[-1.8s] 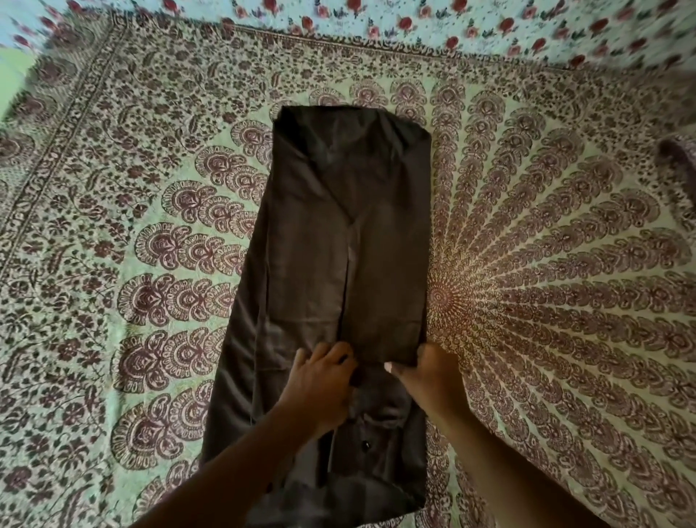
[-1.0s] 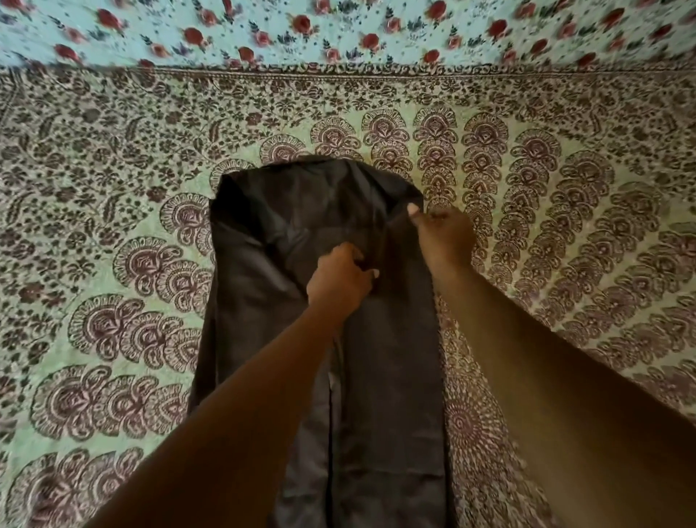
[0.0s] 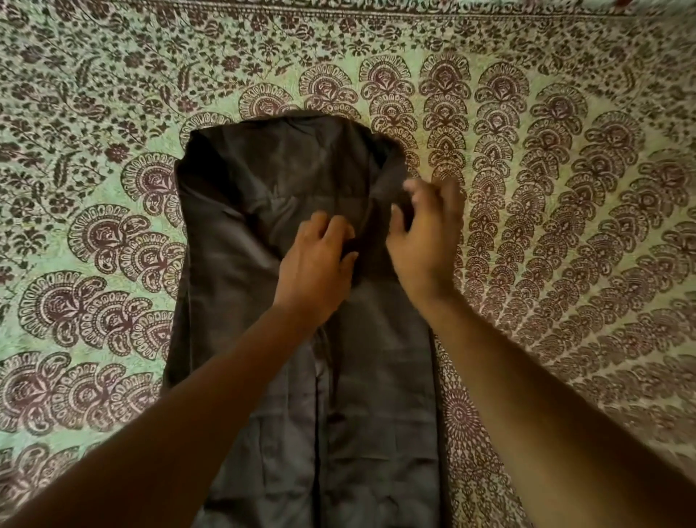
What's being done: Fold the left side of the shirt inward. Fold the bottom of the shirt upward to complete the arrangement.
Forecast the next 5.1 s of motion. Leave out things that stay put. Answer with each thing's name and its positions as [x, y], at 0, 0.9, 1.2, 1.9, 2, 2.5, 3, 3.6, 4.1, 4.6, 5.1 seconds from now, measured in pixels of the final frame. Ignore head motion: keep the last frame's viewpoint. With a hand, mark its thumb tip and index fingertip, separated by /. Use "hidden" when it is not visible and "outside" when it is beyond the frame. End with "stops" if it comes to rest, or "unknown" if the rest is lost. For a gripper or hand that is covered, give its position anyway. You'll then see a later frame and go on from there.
dark brown button-up shirt: [313, 332] [306, 442] [304, 463] [302, 522] [301, 519] outside [277, 521] [299, 360] [296, 359] [300, 352] [296, 348]
left hand: [354, 253]/[350, 235] outside/[351, 423] outside/[361, 503] outside outside outside outside [191, 421]/[192, 420] [200, 439]/[186, 401] [233, 482]/[237, 404] outside/[181, 503]
right hand: [398, 211]/[406, 189] outside/[399, 512] outside outside outside outside outside [398, 380]/[412, 399] [425, 390]/[443, 360] [374, 446]/[374, 382] [415, 511]/[398, 482]

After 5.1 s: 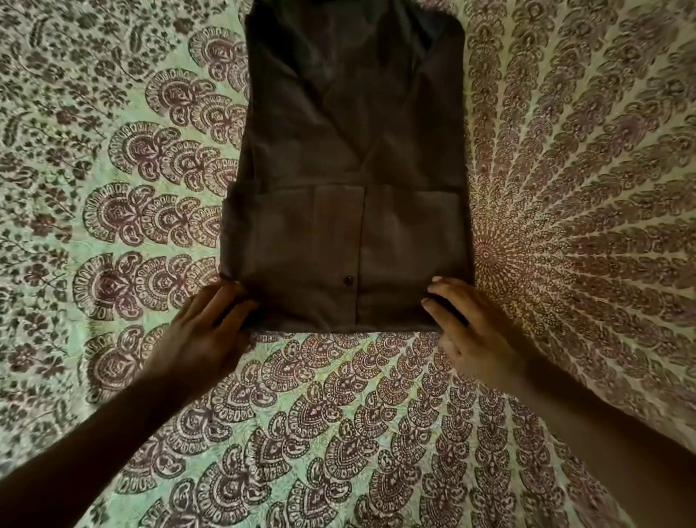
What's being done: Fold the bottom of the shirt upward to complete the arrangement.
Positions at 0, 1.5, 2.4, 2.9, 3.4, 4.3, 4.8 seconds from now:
dark brown button-up shirt: [350, 174] [355, 70] [365, 4] outside [83, 256] outside outside
left hand: [248, 329]/[248, 305] [309, 61]/[281, 14] [332, 8]/[375, 18] [259, 116]/[285, 123] [25, 280]/[65, 268] outside outside
right hand: [443, 323]/[432, 294] [398, 58]/[420, 14] outside/[353, 14] outside outside outside/[6, 452] outside/[39, 501]

